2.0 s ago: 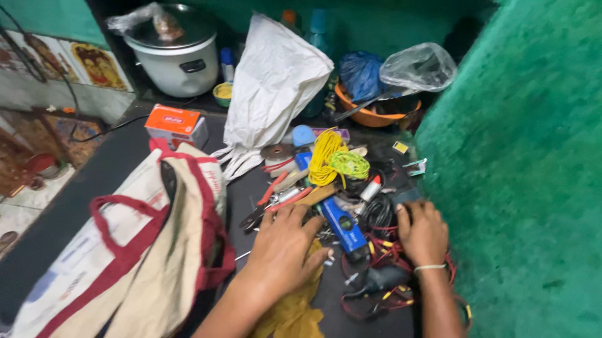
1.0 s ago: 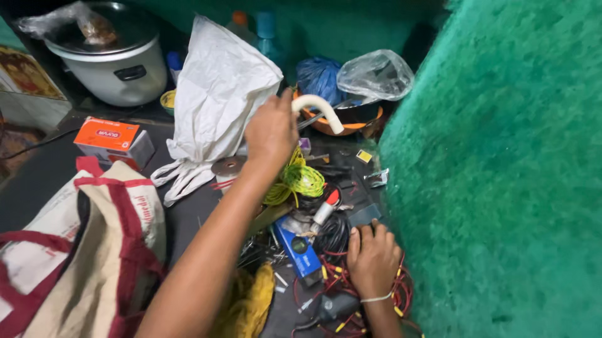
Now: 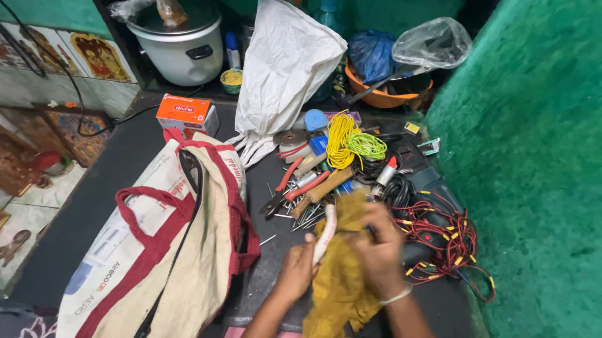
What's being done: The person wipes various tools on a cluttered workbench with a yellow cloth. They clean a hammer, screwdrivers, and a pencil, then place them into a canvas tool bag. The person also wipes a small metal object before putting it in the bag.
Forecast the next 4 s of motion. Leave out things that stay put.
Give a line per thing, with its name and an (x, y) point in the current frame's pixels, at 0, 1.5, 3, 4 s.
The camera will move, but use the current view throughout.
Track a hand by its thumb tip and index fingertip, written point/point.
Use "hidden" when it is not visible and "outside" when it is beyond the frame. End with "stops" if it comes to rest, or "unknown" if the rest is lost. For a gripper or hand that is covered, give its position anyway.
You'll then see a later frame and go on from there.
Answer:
white curved PVC pipe bend: (328, 225) (342, 261) (319, 227) (311, 220)
yellow cloth: (343, 268) (339, 270) (365, 253) (336, 263)
left hand: (310, 237)/(319, 263) (316, 264)/(330, 293) (315, 241)/(308, 235) (299, 233)/(313, 249)
right hand: (353, 237)/(359, 229) (369, 203)/(355, 212) (399, 189)/(378, 198) (331, 230)/(339, 208)

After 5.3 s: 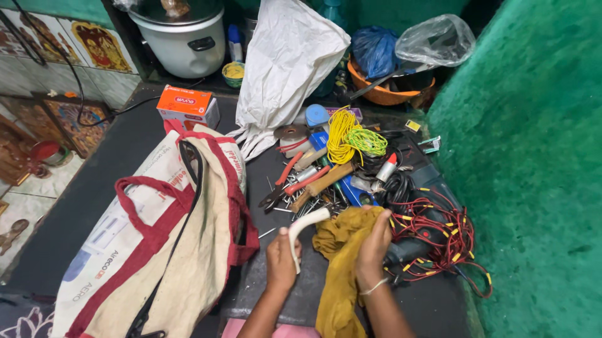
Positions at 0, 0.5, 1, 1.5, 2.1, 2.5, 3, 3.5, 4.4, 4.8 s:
white curved PVC pipe bend: (299, 225) (314, 246) (308, 233) (311, 231) (303, 254) (311, 223) (319, 226) (292, 245) (261, 219) (305, 208)
yellow cloth: (345, 263) (338, 279) (340, 277) (336, 272) (338, 280) (341, 267) (347, 277) (340, 269) (329, 265) (340, 283)
left hand: (282, 230)/(298, 247) (307, 239)/(316, 246) (296, 232)/(307, 250) (295, 233)/(300, 251) (293, 238)/(304, 259) (296, 242)/(298, 240) (306, 241)/(304, 259) (277, 237)/(300, 251) (247, 216)/(272, 225) (283, 232)/(314, 215)
right hand: (390, 212)/(364, 208) (323, 219)/(322, 230) (334, 223)/(333, 220) (354, 210)/(352, 208) (308, 240)/(305, 230) (299, 259)/(293, 244) (306, 251)/(306, 236) (302, 240)/(300, 218) (304, 286)/(294, 278) (305, 246)/(320, 217)

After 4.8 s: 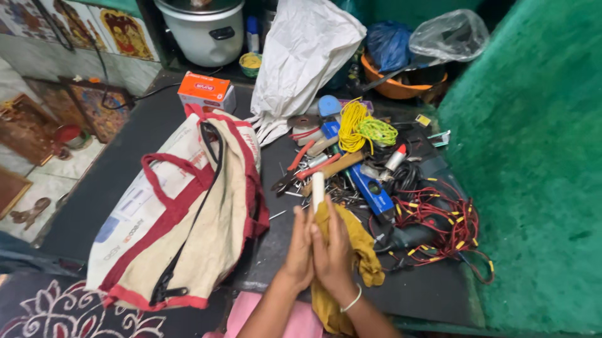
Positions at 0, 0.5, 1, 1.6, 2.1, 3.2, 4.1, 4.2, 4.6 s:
white curved PVC pipe bend: (318, 191) (331, 221) (321, 202) (181, 152) (152, 196) hidden hidden (149, 171) (149, 171)
yellow cloth: (350, 258) (334, 241) stops
canvas tool bag with red trim: (183, 214) (183, 214) (183, 214) (178, 213) (171, 193) (193, 211) (183, 197) (186, 200) (195, 198)
green wire coil: (378, 131) (378, 131) (378, 131) (378, 131) (378, 131) (373, 130) (185, 163) (193, 162) (187, 159)
left hand: (297, 212)/(325, 200) (320, 214)/(329, 208) (298, 222)/(308, 190) (191, 211)/(199, 188) (109, 179)/(110, 163) (179, 205)/(194, 192) (115, 179)/(114, 142) (119, 179)/(119, 145) (128, 178)/(123, 144)
right hand: (317, 226)/(332, 199) (356, 206)/(348, 227) (304, 205)/(300, 187) (210, 163)/(205, 150) (181, 186)/(167, 179) (373, 149)/(381, 133) (189, 177)/(188, 165) (185, 182)/(185, 168) (336, 148)/(345, 126)

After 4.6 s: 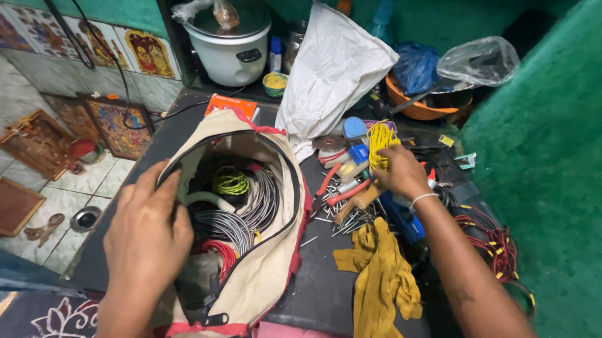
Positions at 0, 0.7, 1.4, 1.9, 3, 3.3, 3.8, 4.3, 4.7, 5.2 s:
yellow cloth: (381, 277) (381, 277) (381, 277) (381, 277) (381, 277) (381, 277) (397, 299) (423, 278) (393, 292) (423, 267)
canvas tool bag with red trim: (235, 225) (232, 222) (230, 225) (232, 227) (211, 235) stops
yellow wire coil: (381, 146) (410, 121) hidden hidden hidden hidden hidden hidden hidden hidden
hacksaw blade with teal label: hidden hidden (369, 165) (369, 165) (369, 165) (378, 158) (348, 158) (376, 217) (374, 203) (358, 184)
left hand: (180, 209)/(176, 173) (181, 209)/(177, 174) (172, 207)/(174, 171) (178, 212)/(181, 172) (377, 181)/(370, 170) (374, 176)/(369, 168) (337, 197)/(333, 187) (354, 272)/(352, 265) (345, 279)/(346, 269) (340, 256)/(339, 242)
right hand: (370, 172)/(379, 150) (440, 115)/(434, 119) (200, 227)/(198, 212) (176, 271)/(174, 260) (351, 266)/(366, 235) (358, 268)/(365, 243) (359, 267)/(378, 239) (432, 242)/(445, 230) (357, 276)/(360, 247) (433, 215)/(445, 207)

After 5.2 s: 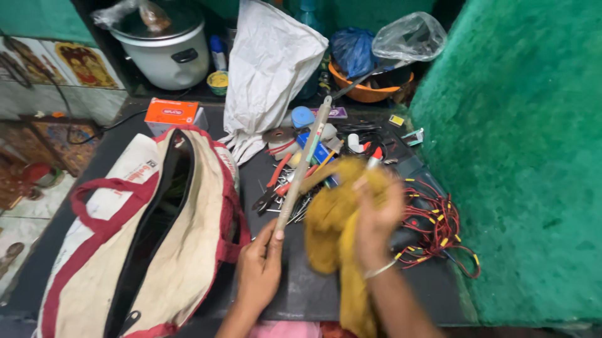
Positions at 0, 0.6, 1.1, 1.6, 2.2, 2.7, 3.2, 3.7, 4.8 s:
yellow cloth: (343, 230) (362, 215) (362, 225) (358, 245) (359, 240) (400, 229) (336, 226) (339, 222) (324, 250)
hacksaw blade with teal label: (304, 164) (319, 196) (331, 219) (337, 216) (342, 210) (359, 205) (348, 173) (375, 152) (272, 184)
left hand: (280, 233)/(280, 220) (308, 242)/(306, 237) (308, 240)/(308, 232) (309, 241)/(309, 233) (307, 241)/(306, 233) (309, 244)/(309, 235) (325, 245)/(320, 230) (320, 240)/(317, 243) (280, 184)/(289, 180)
right hand: (362, 182)/(373, 173) (318, 243)/(319, 218) (358, 186)/(355, 186) (363, 178)/(365, 167) (365, 177)/(394, 156) (485, 170)/(458, 152) (333, 205)/(330, 200) (355, 179)/(351, 178) (296, 241)/(300, 219)

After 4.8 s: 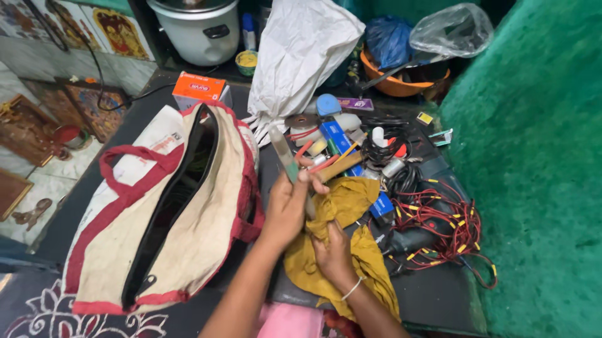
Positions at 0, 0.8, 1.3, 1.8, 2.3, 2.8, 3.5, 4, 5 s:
yellow cloth: (340, 244) (339, 249) (348, 250) (346, 248) (355, 252) (365, 230) (356, 254) (389, 240) (342, 238)
canvas tool bag with red trim: (167, 211) (167, 211) (167, 211) (167, 211) (167, 211) (167, 211) (167, 211) (167, 211) (188, 195)
hacksaw blade with teal label: (293, 174) (302, 132) (320, 155) (292, 158) (323, 181) hidden hidden (328, 223) (278, 222)
left hand: (304, 174)/(313, 171) (287, 136)/(314, 158) (316, 167)/(331, 184) (291, 172)/(303, 169) (309, 200)/(312, 185) (347, 247)/(345, 230) (338, 248)/(332, 242) (323, 252)/(326, 224) (122, 207)/(140, 178)
right hand: (312, 233)/(318, 211) (320, 230)/(321, 229) (327, 226)/(321, 222) (342, 230)/(340, 222) (332, 237)/(347, 213) (348, 209)/(357, 174) (329, 221)/(337, 219) (452, 167)/(435, 181) (273, 227)/(260, 215)

